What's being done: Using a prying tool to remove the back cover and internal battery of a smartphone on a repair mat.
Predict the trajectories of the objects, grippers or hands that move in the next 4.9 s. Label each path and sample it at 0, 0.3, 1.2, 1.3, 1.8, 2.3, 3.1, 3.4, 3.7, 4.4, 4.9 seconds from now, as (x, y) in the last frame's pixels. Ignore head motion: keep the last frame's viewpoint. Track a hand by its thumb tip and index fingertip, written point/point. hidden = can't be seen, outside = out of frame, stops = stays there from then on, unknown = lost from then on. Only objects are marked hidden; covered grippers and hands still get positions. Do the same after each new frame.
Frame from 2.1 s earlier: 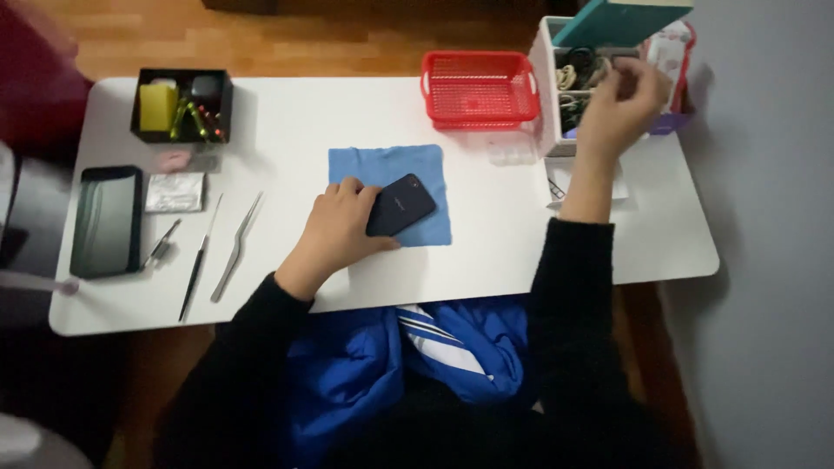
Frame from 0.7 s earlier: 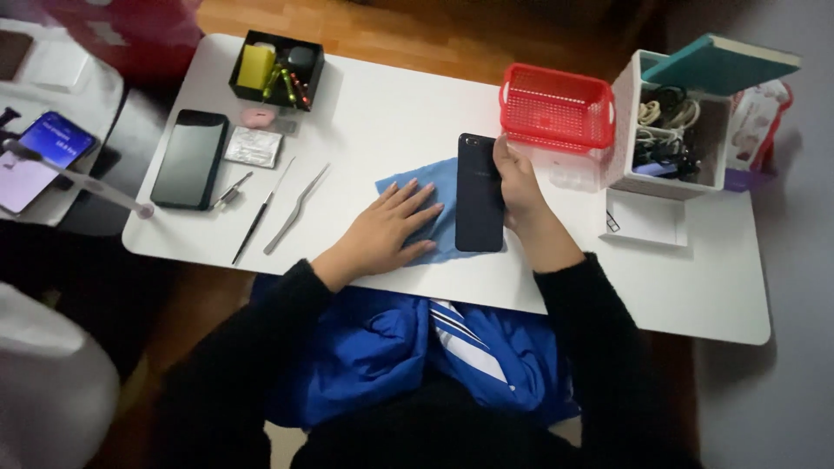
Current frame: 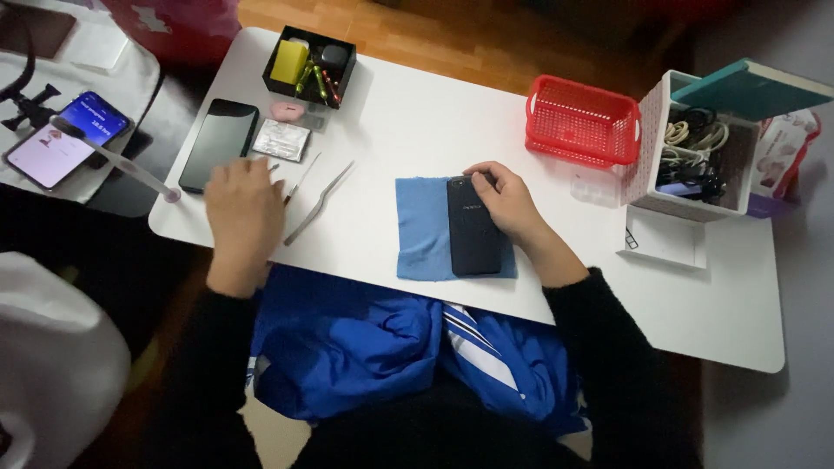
black smartphone: (473, 225) (470, 227) (471, 229) (471, 229) (471, 229) (473, 230) (436, 222) (414, 213) (409, 241) (468, 180) (455, 174)
small metal prying tool: (272, 169) (275, 177) (457, 196) (499, 164) (557, 151) (495, 177) (501, 177) (500, 180) (499, 184) (498, 193) (470, 206)
left hand: (277, 185)/(263, 171) (261, 184)/(256, 188) (319, 189)/(309, 184) (270, 161)/(257, 159) (323, 171)/(308, 158) (460, 209)/(445, 191) (413, 191)/(411, 194) (409, 172)/(427, 186) (387, 199)/(413, 209) (467, 137)/(482, 162) (450, 128)/(470, 159)
right hand: (473, 174)/(465, 174) (461, 185)/(468, 177) (476, 185)/(459, 209) (530, 156)/(501, 161) (602, 137)/(562, 144) (493, 180)/(488, 189) (500, 183)/(495, 193) (487, 187)/(488, 191) (463, 218)/(489, 211) (500, 190)/(491, 198) (461, 199)/(462, 220)

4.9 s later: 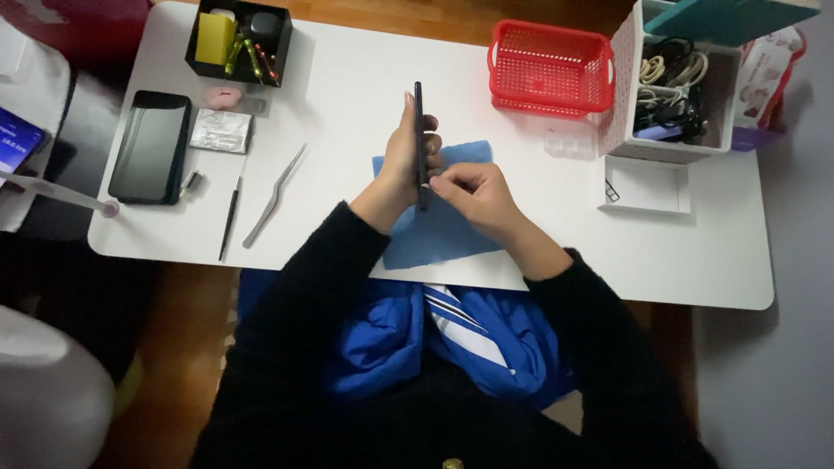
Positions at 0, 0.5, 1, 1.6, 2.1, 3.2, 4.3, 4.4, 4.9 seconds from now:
left hand: (406, 94)/(434, 126) (398, 93)/(429, 124) (389, 89)/(421, 124) (380, 81)/(396, 123) (397, 90)/(405, 132) (379, 86)/(400, 127) (373, 88)/(395, 124) (381, 90)/(403, 123) (398, 93)/(409, 133)
right hand: (428, 174)/(433, 197) (431, 186)/(440, 206) (436, 189)/(446, 206) (439, 186)/(447, 201) (442, 183)/(456, 204) (444, 185)/(444, 191) (438, 195)/(437, 202) stops

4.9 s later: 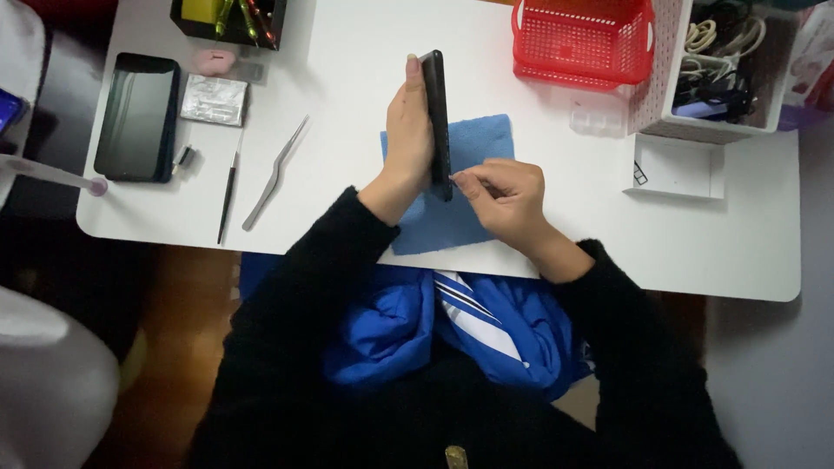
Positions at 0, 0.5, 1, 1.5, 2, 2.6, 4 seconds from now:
black smartphone: (438, 126) (457, 138) (464, 152) (469, 157) (472, 161) stops
small metal prying tool: (460, 179) (463, 183) (518, 142) (492, 153) (500, 148) (509, 147) (508, 142)
left hand: (414, 61)/(424, 108) (452, 69)/(452, 120) (467, 80)/(459, 130) (473, 83)/(470, 133) (478, 88)/(470, 135) (480, 93)/(473, 135) (477, 96)/(468, 137)
right hand: (456, 175)/(458, 187) (460, 176)/(465, 189) (522, 129)/(514, 138) (490, 145)/(491, 155) (500, 140)/(498, 155) (510, 137)/(507, 153) (511, 141)/(502, 148)

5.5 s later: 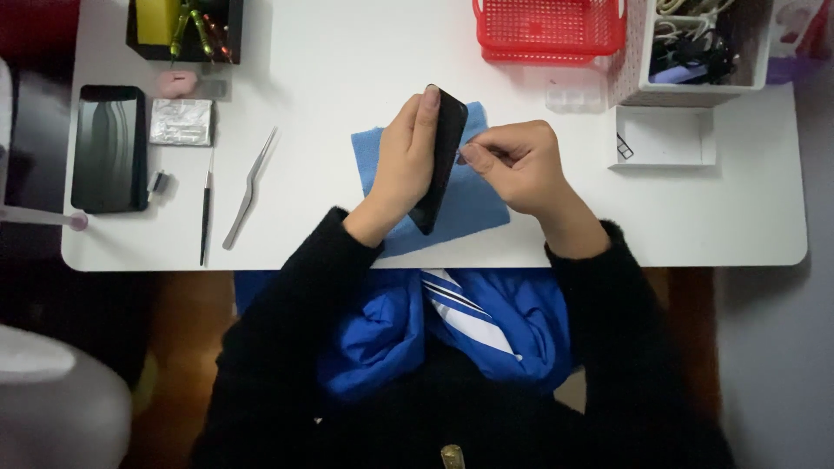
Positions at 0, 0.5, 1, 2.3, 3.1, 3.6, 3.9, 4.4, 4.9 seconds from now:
black smartphone: (440, 160) (445, 158) (440, 159) (441, 145) (401, 128) (408, 113) (414, 135) (432, 137) (434, 133)
small metal prying tool: (467, 151) (469, 150) hidden (461, 169) hidden hidden hidden (454, 159) (462, 155)
left hand: (431, 94)/(434, 133) (429, 95)/(442, 126) (432, 96)/(449, 115) (452, 172)/(454, 82) (356, 61)/(382, 95) (378, 77)/(392, 78) (387, 91)/(408, 78) (411, 108)/(422, 82) (421, 108)/(413, 81)
right hand: (463, 147)/(468, 166) (464, 131)/(465, 157) (571, 66)/(553, 89) (461, 169)/(459, 183) (445, 159)/(465, 163) (426, 161)/(458, 174) (466, 144)/(461, 177) (451, 152)/(450, 179) (463, 149)/(469, 178)

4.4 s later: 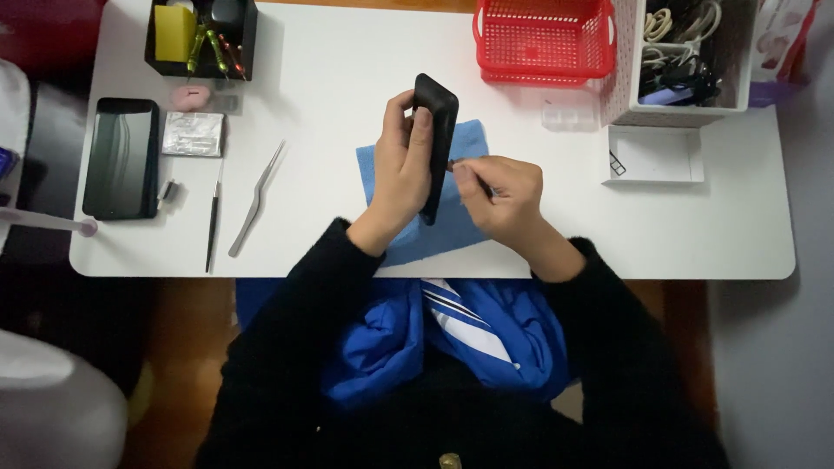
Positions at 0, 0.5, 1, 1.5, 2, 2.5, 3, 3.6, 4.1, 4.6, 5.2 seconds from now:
black smartphone: (437, 147) (439, 144) (436, 138) (444, 141) (405, 131) (399, 122) (413, 123) (428, 134) (447, 152) (466, 169) (498, 172)
small metal prying tool: (459, 167) (466, 164) (471, 160) (471, 167) (479, 139) (518, 140) (518, 140) (518, 140) hidden hidden hidden
left hand: (418, 120)/(428, 97) (427, 120)/(419, 96) (439, 128)/(405, 96) (452, 145)/(403, 110) (371, 92)/(394, 100) (362, 88)/(386, 122) (368, 110)/(462, 94) (389, 119)/(422, 82) (435, 130)/(457, 99) (458, 152)/(484, 116) (491, 184)/(508, 136)
right hand: (455, 161)/(454, 187) (467, 159)/(471, 186) (468, 155)/(481, 192) (463, 159)/(473, 190) (483, 142)/(478, 136) (452, 179)/(436, 144) (442, 174)/(450, 106) (430, 191)/(446, 113) (455, 164)/(472, 119) (483, 147)/(489, 104) (517, 134)/(508, 123)

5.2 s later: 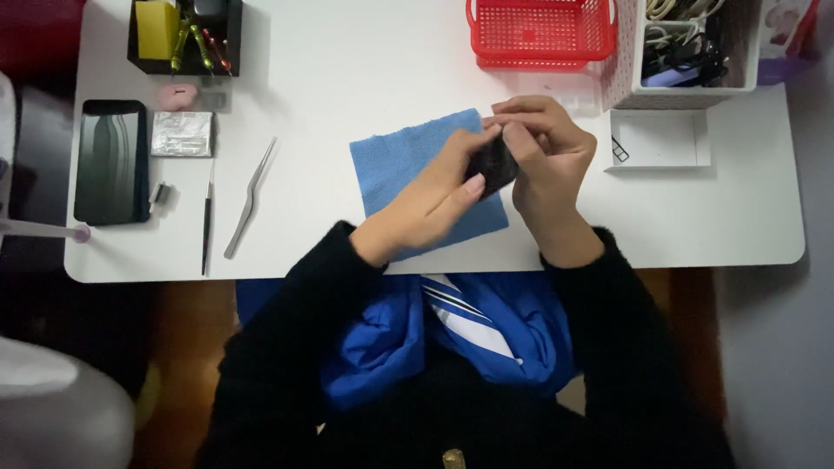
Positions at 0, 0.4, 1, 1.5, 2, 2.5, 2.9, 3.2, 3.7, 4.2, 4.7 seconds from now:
black smartphone: (490, 165) (469, 179) (471, 177) (473, 174) (475, 162) stops
left hand: (483, 179)/(500, 127) (457, 160)/(493, 125) (457, 160)/(494, 126) (459, 168)/(491, 125) (459, 178)/(487, 128) (464, 185)/(492, 135) (462, 180)/(487, 131) (470, 183)/(491, 130) stops
right hand: (509, 125)/(499, 113) (497, 155)/(471, 114) (487, 163)/(478, 118) (492, 159)/(475, 122) (483, 169)/(475, 130) (486, 171)/(477, 135) (478, 170)/(473, 132) (489, 173)/(476, 139) (491, 169)/(475, 130) (493, 163)/(475, 134) (487, 170)/(477, 137)

